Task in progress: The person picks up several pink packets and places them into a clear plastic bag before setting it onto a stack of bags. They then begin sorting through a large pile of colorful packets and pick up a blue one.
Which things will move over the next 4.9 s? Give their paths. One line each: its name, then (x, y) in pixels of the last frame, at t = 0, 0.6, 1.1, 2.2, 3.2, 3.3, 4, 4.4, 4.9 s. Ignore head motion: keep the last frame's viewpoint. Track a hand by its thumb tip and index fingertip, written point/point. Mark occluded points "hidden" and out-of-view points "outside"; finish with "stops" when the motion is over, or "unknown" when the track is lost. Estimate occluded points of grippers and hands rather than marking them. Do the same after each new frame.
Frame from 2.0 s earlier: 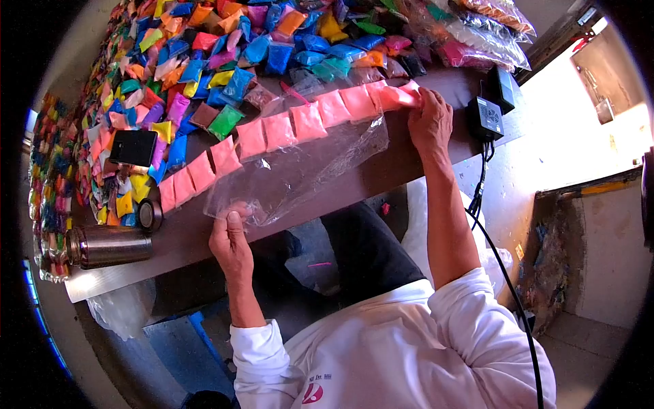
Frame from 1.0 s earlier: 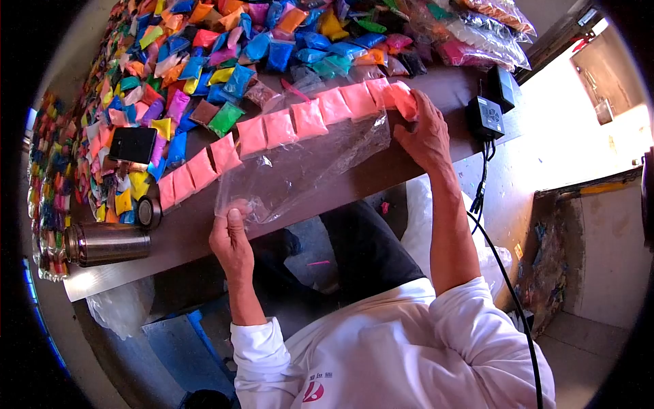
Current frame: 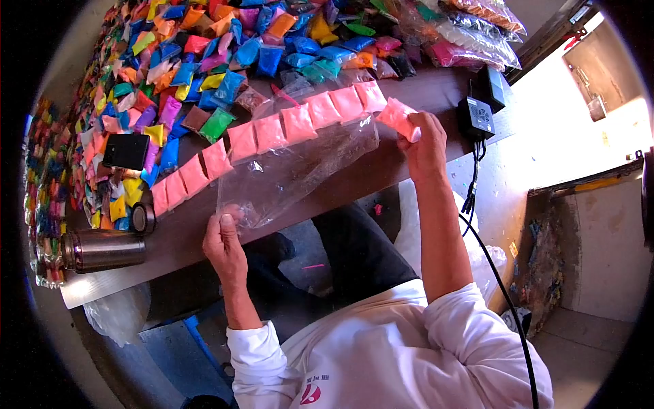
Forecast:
clear plastic bag: (296, 172) (300, 172) (287, 180) (282, 186) (280, 179) (279, 179) (282, 172) (269, 170) (283, 164)
pair of pink packets: (400, 119) (412, 115) (349, 131) (291, 169) (284, 193) (282, 186) (261, 186) (247, 199) (249, 206)
left hand: (224, 212)/(234, 207) (224, 213)/(234, 208) (227, 214)/(234, 211) (233, 214)/(234, 210) stops
right hand: (415, 111)/(408, 106) (427, 109)/(415, 96) (374, 117)/(359, 94) (300, 159)/(295, 148) (297, 206)/(269, 174) (298, 197)/(271, 169) (272, 181)/(283, 174) (245, 200)/(262, 190) (253, 213)/(258, 194)

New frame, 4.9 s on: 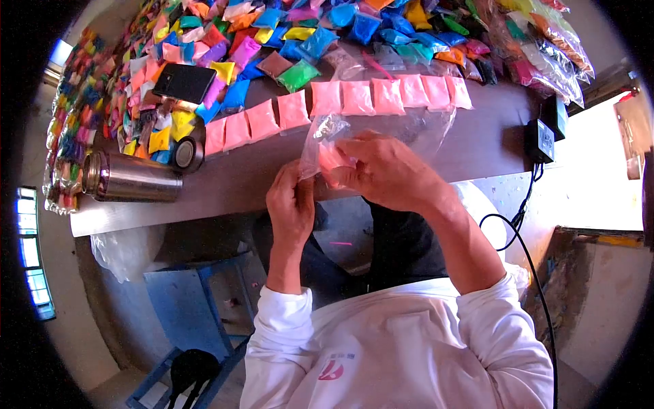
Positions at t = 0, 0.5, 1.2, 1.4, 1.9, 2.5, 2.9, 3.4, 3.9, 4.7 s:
pair of pink packets: (448, 92) (448, 92) (448, 92) (459, 91) (453, 90) (442, 85) (445, 85) (484, 94) (359, 162) (356, 163)
right hand: (336, 171)/(345, 153) (337, 173)/(356, 161) (489, 88)/(487, 75) (468, 100)/(465, 78) (463, 96)/(463, 80) (447, 100)/(441, 78) (449, 96)/(445, 81) (495, 103)/(493, 94) (368, 172)/(380, 159) (369, 171)/(366, 143)

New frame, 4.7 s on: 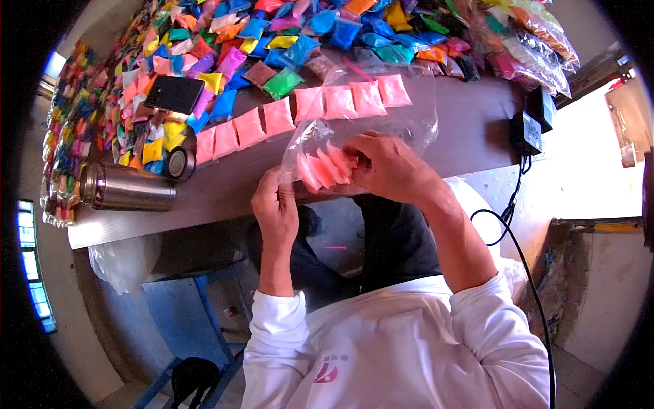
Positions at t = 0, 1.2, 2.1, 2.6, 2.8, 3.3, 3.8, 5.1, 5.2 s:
clear plastic bag: (358, 133) (353, 154) (349, 159) (350, 150) (351, 148) (349, 149) (350, 146) (344, 167) (343, 167)
pair of pink packets: (312, 172) (300, 190) stops
pair of pink packets: (336, 164) (326, 181) stops
pair of pink packets: (380, 95) (378, 99) (367, 92) (459, 73) (427, 131) (353, 171) stops
left hand: (287, 171)/(288, 167) (272, 186)/(276, 184) stops
right hand: (351, 171)/(347, 145) (404, 103)/(390, 78) (380, 110)/(366, 73) (476, 77)/(469, 69) (449, 132)/(444, 118) (353, 194)/(361, 158) (364, 191)/(359, 156) (342, 120)/(337, 93) (338, 115)/(335, 92)

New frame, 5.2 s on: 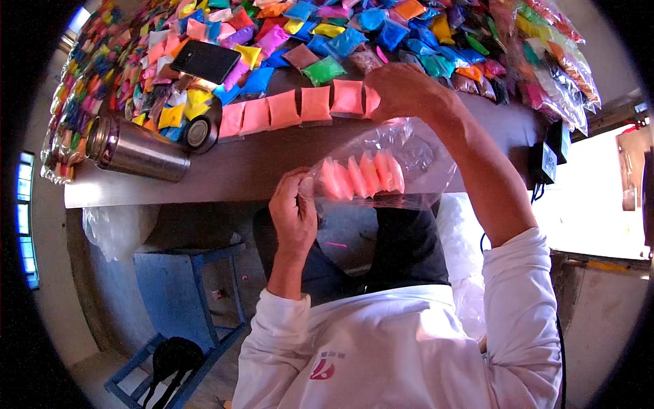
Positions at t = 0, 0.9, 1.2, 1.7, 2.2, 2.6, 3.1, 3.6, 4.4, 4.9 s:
clear plastic bag: (380, 166) (389, 153) (392, 150) (390, 150) (389, 152) (370, 157) (364, 163) (358, 168) (392, 146) (388, 150)
pair of pink packets: (360, 99) (453, 83) (415, 163) (417, 167) (411, 166) (410, 167) (403, 177) (405, 173) (408, 166) (410, 167)
pair of pink packets: (299, 106) (299, 106) (299, 106) (299, 106) (299, 106) (299, 106) (296, 108) (280, 113) (433, 147) (434, 158)
right hand: (378, 113)/(378, 90) (443, 74)/(443, 79) (414, 160)/(425, 157) (412, 180)/(427, 162) (435, 147)/(438, 146) (311, 67)/(316, 57) (316, 114)/(308, 92) (287, 120)/(281, 96) (441, 154)/(437, 145) (437, 162)/(443, 151)

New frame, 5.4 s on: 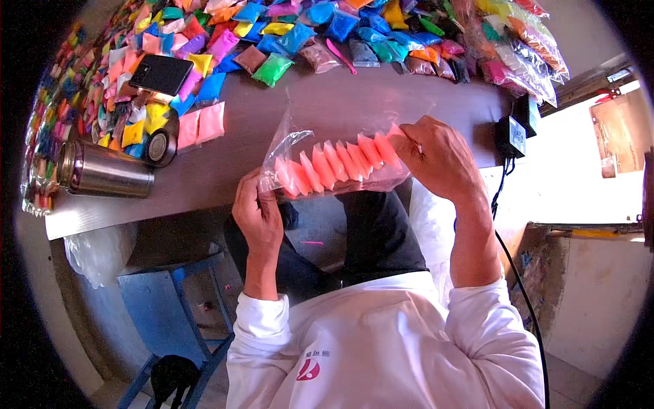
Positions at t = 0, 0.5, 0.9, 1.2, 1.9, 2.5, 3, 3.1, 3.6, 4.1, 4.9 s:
clear plastic bag: (339, 143) (343, 139) (327, 151) (334, 136) (342, 139) (343, 141) (301, 154) (353, 125) (347, 137) (345, 122) (342, 137)
pink packet: (211, 123) (211, 123) (211, 123) (202, 127) (425, 100) (408, 135) (406, 134) (406, 134) (408, 134) (404, 134) (404, 123)
pink packet: (188, 130) (188, 130) (188, 130) (188, 130) (188, 130) (188, 130) (188, 130) (188, 130) (196, 117) (292, 186) (389, 140)
left hand: (266, 176)/(266, 169) (268, 178)/(269, 172) (266, 180)/(265, 173) (267, 178)/(267, 174) (272, 177)/(270, 172) (269, 178)/(268, 173) (268, 179)/(268, 179) (271, 181)/(269, 180) (290, 195)/(277, 181) (274, 181)/(269, 174) (274, 177)/(271, 172)
right hand: (398, 136)/(410, 139) (449, 109)/(440, 114) (277, 66)/(273, 50) (202, 124)/(197, 117) (446, 106)/(449, 102) (418, 140)/(422, 138) (258, 128)/(253, 113) (188, 144)/(190, 137) (182, 147)/(182, 140) (322, 173)/(302, 148) (406, 139)/(409, 142)

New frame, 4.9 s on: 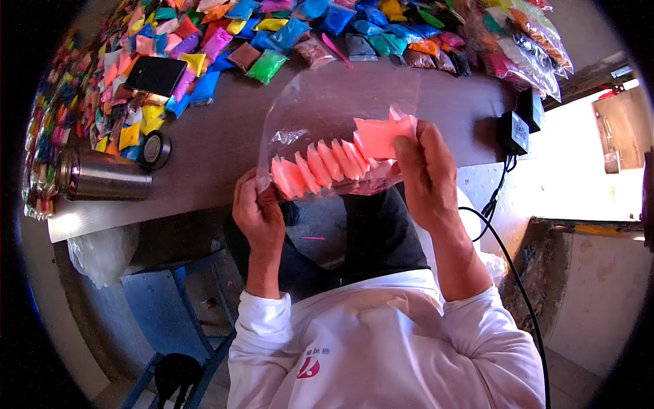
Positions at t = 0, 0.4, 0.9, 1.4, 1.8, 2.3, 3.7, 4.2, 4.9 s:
clear plastic bag: (337, 135) (337, 134) (339, 135) (333, 136) (339, 133) (336, 132) (331, 134) (324, 122) (314, 122)
pair of pink packets: (287, 178) (287, 178) (288, 177) (289, 178) (288, 177) (284, 172) (283, 163) (271, 152) (269, 146)
pair of pink packets: (312, 170) (313, 169) (313, 170) (313, 170) (313, 170) (311, 167) (309, 159) (295, 140) (295, 138)
pair of pink packets: (336, 161) (336, 160) (336, 159) (337, 160) (336, 160) (334, 158) (333, 151) (320, 133) (318, 129)
pair of pink packets: (356, 156) (356, 158) (358, 152) (356, 155) (361, 153) (359, 153) (357, 148) (345, 130) (340, 120)
pair of pink packets: hidden hidden hidden hidden (393, 137) (393, 136) (389, 132) (381, 124) (370, 140)
pink packet: (384, 138) (374, 137) (372, 145) (368, 147) (381, 145) (382, 144) (379, 139) (368, 128) hidden
left hand: (268, 178)/(266, 172) (268, 178)/(268, 172) (265, 179)/(266, 173) (265, 180)/(265, 173) (269, 177)/(268, 170) (261, 171)/(258, 161) (248, 163)/(258, 168) (244, 139)/(253, 156) (240, 136)/(250, 153)
right hand: (402, 138)/(406, 140) (398, 134)/(401, 137) (377, 145)/(381, 137) (372, 147)/(369, 138) (472, 109)/(468, 95) (416, 146)/(420, 93) (406, 153)/(409, 109) (395, 109)/(396, 110) (357, 145)/(353, 110)

